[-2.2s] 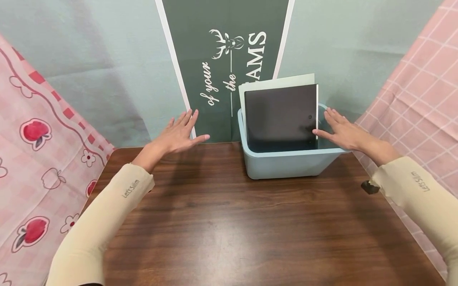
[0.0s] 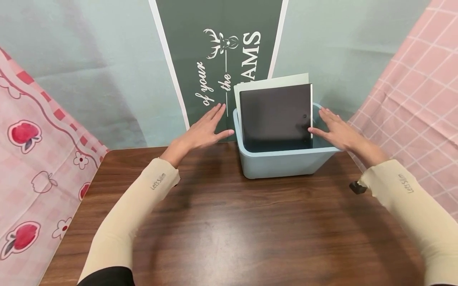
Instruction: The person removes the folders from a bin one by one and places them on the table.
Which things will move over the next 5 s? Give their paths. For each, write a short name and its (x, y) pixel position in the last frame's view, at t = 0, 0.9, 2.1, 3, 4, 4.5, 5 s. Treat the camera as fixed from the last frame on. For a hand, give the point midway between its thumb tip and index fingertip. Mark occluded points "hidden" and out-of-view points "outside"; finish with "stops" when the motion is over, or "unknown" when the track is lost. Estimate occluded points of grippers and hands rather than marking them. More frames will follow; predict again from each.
left hand: (233, 117) (247, 116) (256, 105) (258, 103) (261, 107) (264, 110) (267, 114)

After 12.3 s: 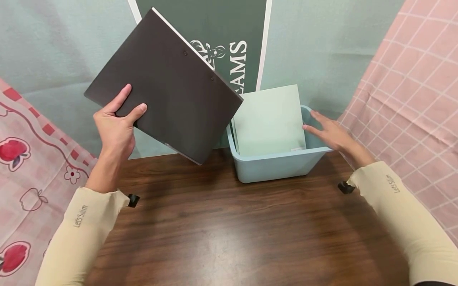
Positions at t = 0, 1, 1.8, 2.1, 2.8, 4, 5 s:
black folder: (166, 89) (149, 118) (143, 139) (143, 145) (143, 158) (141, 177) (138, 192)
left hand: (139, 93) (123, 114) (116, 128) (117, 131) (119, 138) (122, 156) (119, 170)

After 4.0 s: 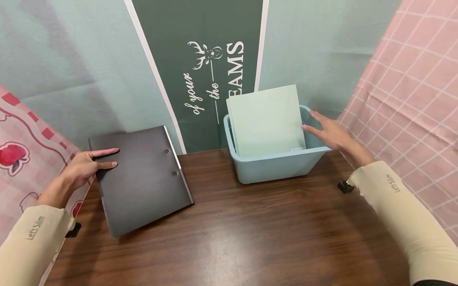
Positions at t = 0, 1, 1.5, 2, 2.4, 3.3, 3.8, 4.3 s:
black folder: (140, 178) (137, 193) (136, 195) (136, 195) (134, 195) (123, 194) (115, 193) (116, 193)
left hand: (121, 157) (119, 171) (120, 173) (119, 173) (118, 174) (108, 171) (101, 170) (100, 170)

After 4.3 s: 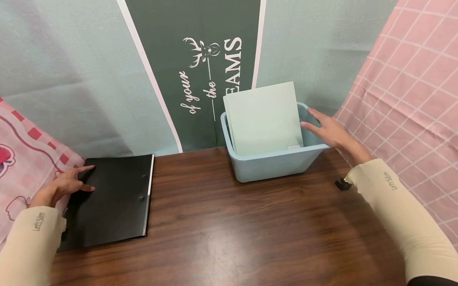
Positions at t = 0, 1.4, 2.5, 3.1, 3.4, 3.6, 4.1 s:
left hand: (93, 177) (99, 184) (105, 172) (112, 164) (116, 158) (119, 156) (134, 148)

